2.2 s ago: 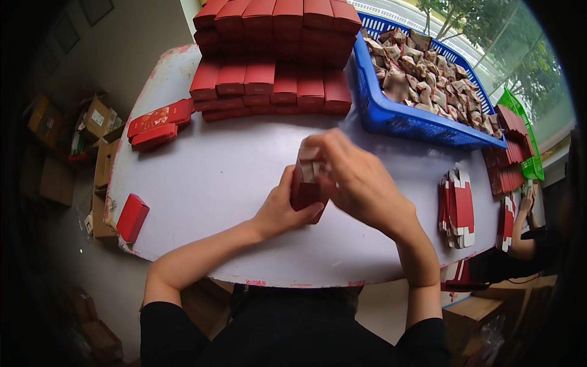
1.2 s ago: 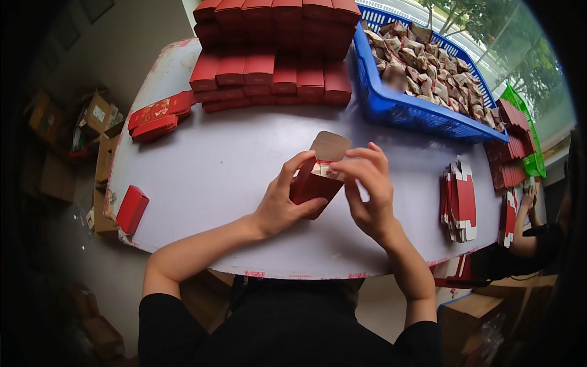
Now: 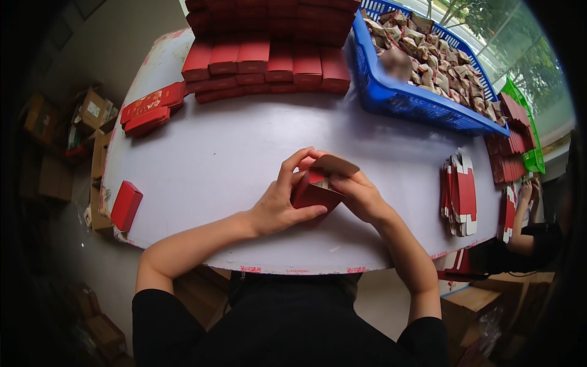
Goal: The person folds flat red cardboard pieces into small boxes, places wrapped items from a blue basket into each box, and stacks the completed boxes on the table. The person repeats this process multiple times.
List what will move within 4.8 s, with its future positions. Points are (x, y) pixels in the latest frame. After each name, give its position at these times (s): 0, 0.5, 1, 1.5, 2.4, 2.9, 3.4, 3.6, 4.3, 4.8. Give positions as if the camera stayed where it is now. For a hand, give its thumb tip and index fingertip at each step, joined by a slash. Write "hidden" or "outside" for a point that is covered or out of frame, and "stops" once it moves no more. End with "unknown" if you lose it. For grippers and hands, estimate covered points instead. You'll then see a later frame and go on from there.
red cardboard box: (316, 193) (313, 203) (317, 202) (316, 200) (300, 177) (300, 176) (307, 184) (307, 182) (324, 167) (323, 173)
left hand: (322, 212)/(308, 147) (323, 204)/(309, 144) (324, 209)/(313, 146) (324, 208)/(309, 143) (307, 171)/(283, 141) (307, 172)/(282, 144) (314, 184)/(295, 154) (312, 175)/(296, 141) (321, 209)/(319, 146) (310, 205)/(314, 144)
right hand: (331, 179)/(308, 158) (328, 177)/(308, 161) (333, 175)/(313, 160) (325, 204)/(311, 153) (322, 182)/(321, 144) (320, 179)/(324, 147) (325, 187)/(316, 157) (325, 184)/(320, 148) (341, 155)/(339, 139) (338, 165)/(338, 144)

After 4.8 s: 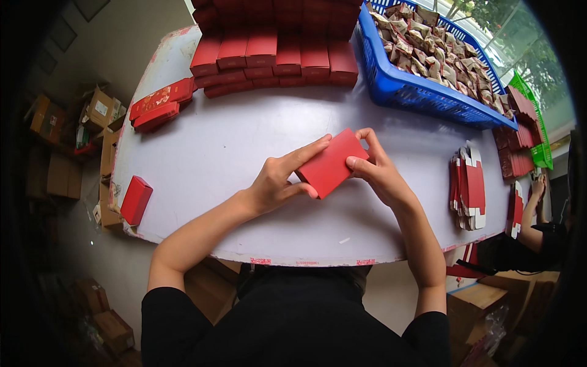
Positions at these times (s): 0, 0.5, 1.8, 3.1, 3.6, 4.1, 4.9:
red cardboard box: (333, 163) (321, 91) (291, 48) stops
red cardboard box: (475, 187) (475, 187) (475, 187) (351, 136) (354, 155) (327, 153) (337, 187)
left hand: (320, 196)/(323, 135) (281, 125)/(273, 103) (311, 156)/(307, 124) (321, 177)/(318, 140) (328, 184)/(325, 156) (320, 171)/(299, 131) (330, 200)/(323, 157)
right hand: (348, 156)/(347, 136) (335, 95)/(347, 64) (394, 164)/(393, 146) (349, 167)/(367, 109) (359, 153)/(364, 141) (339, 158)/(343, 133) (353, 154)/(344, 139)

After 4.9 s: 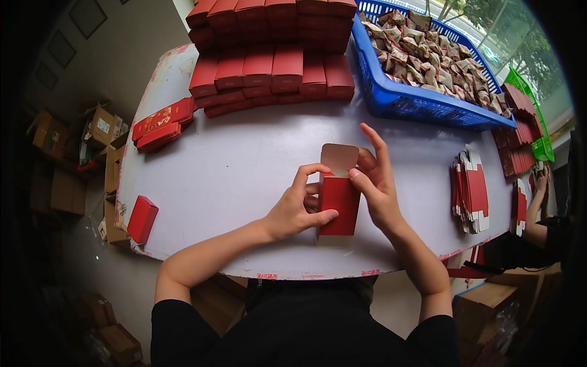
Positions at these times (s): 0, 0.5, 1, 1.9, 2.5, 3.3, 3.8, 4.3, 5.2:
red cardboard box: (338, 202) (338, 200) (334, 201) (303, 159) (321, 178) (325, 178) (330, 178) (331, 180) (325, 187)
beige and red wrapped packet: hidden hidden hidden hidden hidden hidden hidden (430, 74) (325, 159)
left hand: (333, 214)/(324, 173) (328, 206)/(317, 163) (323, 197)/(312, 158) (319, 175)/(315, 158) (329, 200)/(326, 167) (334, 200)/(321, 167) stops
right hand: (353, 169)/(343, 155) (349, 173)/(348, 165) (346, 183)/(337, 163) (349, 168)/(351, 156) (396, 79)/(387, 57) (354, 159)/(344, 152) (399, 57)/(401, 45) (421, 68)/(425, 57) (338, 160)/(332, 149)

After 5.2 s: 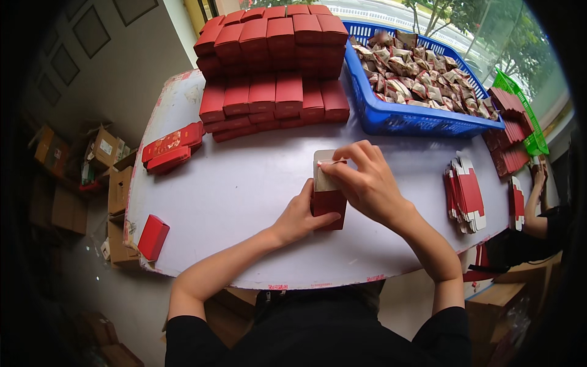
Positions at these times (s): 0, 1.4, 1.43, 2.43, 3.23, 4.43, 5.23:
red cardboard box: (328, 201) (333, 206) (333, 206) (335, 211) (337, 197) (316, 91) (316, 91)
red cardboard box: (470, 193) (470, 193) (470, 193) (470, 193) (470, 193) (470, 193) (477, 180)
left hand: (337, 214)/(325, 185) (334, 222)/(327, 191) (335, 224)/(328, 193) (337, 222)/(322, 186) (339, 233)/(332, 173) (326, 201)/(318, 164) unknown
right hand: (338, 176)/(333, 166) (341, 191)/(325, 170) (338, 195)/(319, 175) (341, 194)/(336, 187) (345, 177)/(342, 167) (342, 152)/(335, 136) (464, 189)/(490, 168)

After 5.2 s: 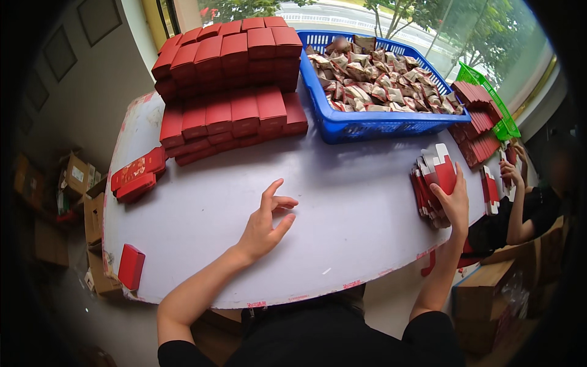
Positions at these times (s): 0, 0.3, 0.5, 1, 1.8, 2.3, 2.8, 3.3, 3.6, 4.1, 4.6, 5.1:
red cardboard box: (445, 175) (413, 170) (328, 196) (294, 208) (307, 223) (306, 228) (307, 226) (306, 227) (295, 221) (275, 196) (281, 207) (283, 206)
right hand: (433, 185)/(457, 161) (399, 187)/(422, 153) (341, 187)/(342, 180) (301, 214)/(308, 172) (312, 203)/(313, 199) (312, 204)/(312, 195) (318, 193)/(313, 191) (317, 201)/(306, 195) (310, 207)/(297, 184) (299, 224)/(300, 214) (343, 115)/(344, 105) (323, 145)/(314, 118)

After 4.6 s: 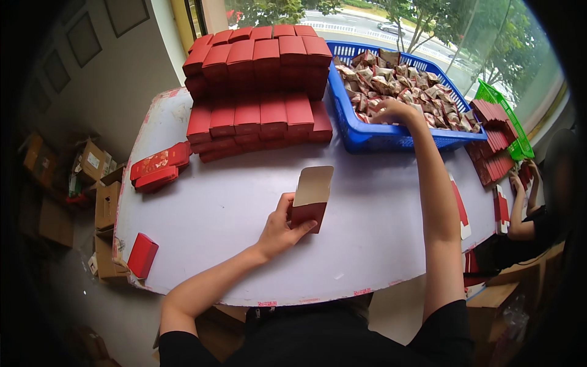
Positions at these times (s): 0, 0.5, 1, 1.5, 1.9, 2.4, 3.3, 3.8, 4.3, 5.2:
red cardboard box: (309, 208) (314, 206) (311, 208) (317, 211) (318, 213) (320, 211) (318, 215) (318, 218) (320, 222) (322, 226)
beige and red wrapped packet: hidden (345, 146) (308, 191) hidden hidden hidden hidden hidden hidden hidden
beige and red wrapped packet: hidden hidden hidden hidden (394, 113) (327, 177) (320, 202) (322, 208) hidden hidden
left hand: (315, 221)/(303, 199) (322, 220)/(308, 197) (321, 221)/(306, 192) (324, 227)/(309, 200) (324, 230)/(310, 203) (325, 228)/(311, 200) (322, 234)/(307, 191) (324, 236)/(317, 198) (324, 238)/(314, 205) (325, 235)/(311, 201)
right hand: (373, 126)/(374, 117) (356, 153)/(350, 126) (321, 190)/(323, 184) (388, 119)/(386, 99) (388, 112)/(390, 104) (339, 158)/(338, 154) (329, 202)/(328, 194) (330, 209)/(335, 207) (337, 196)/(315, 189) (328, 208)/(317, 195)

